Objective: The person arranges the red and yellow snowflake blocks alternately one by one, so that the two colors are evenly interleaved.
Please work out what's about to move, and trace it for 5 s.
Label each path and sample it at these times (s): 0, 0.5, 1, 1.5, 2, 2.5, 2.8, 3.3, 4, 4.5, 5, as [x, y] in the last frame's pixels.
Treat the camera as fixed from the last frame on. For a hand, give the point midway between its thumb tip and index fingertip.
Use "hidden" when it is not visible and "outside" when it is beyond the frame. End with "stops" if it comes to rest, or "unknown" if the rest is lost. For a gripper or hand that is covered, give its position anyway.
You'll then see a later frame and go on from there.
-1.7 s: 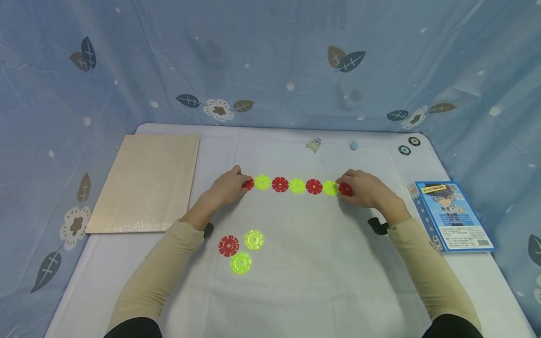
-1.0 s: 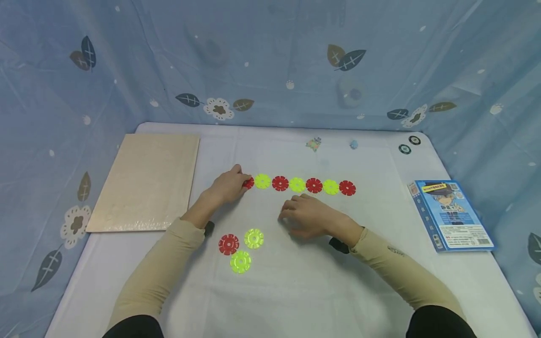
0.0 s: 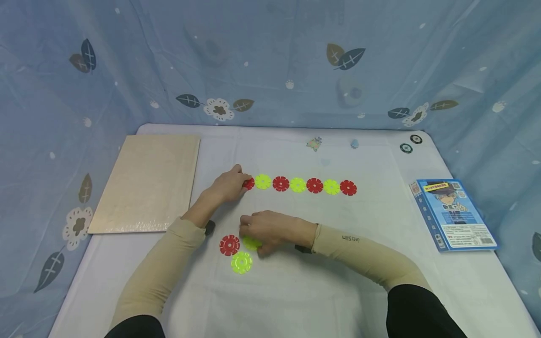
yellow snowflake block: [251, 241] [282, 231] [347, 209] [369, 192] [367, 188] stops
right hand: [252, 246] [281, 237] [345, 213] [369, 194] [365, 190] [364, 189] [348, 194] [302, 223] [249, 249] [226, 248] [230, 249]

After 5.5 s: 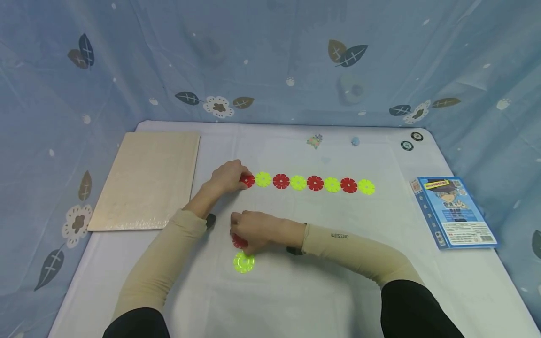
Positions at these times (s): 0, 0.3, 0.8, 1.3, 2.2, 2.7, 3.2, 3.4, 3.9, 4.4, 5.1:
red snowflake block: [239, 240] [243, 241] [249, 240] [285, 224] [380, 194] [385, 187] stops
right hand: [239, 247] [242, 247] [251, 245] [285, 231] [378, 197] [384, 189] [383, 189] [381, 189] [323, 207] [278, 240] [242, 274]

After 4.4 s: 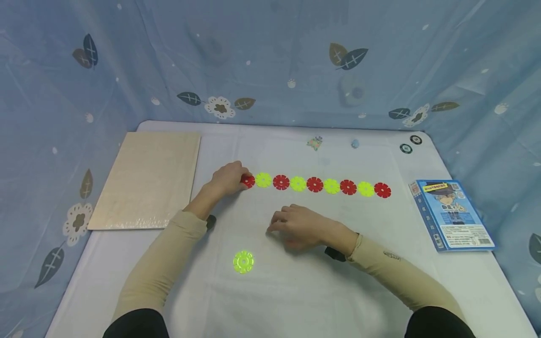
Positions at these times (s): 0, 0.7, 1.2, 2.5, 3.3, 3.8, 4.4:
yellow snowflake block: [243, 262] [242, 269] [242, 271] [307, 231] [376, 206] [399, 195] [398, 192]
right hand: [278, 240] [242, 273] [243, 274] [307, 237] [377, 209] [400, 196] [400, 195]

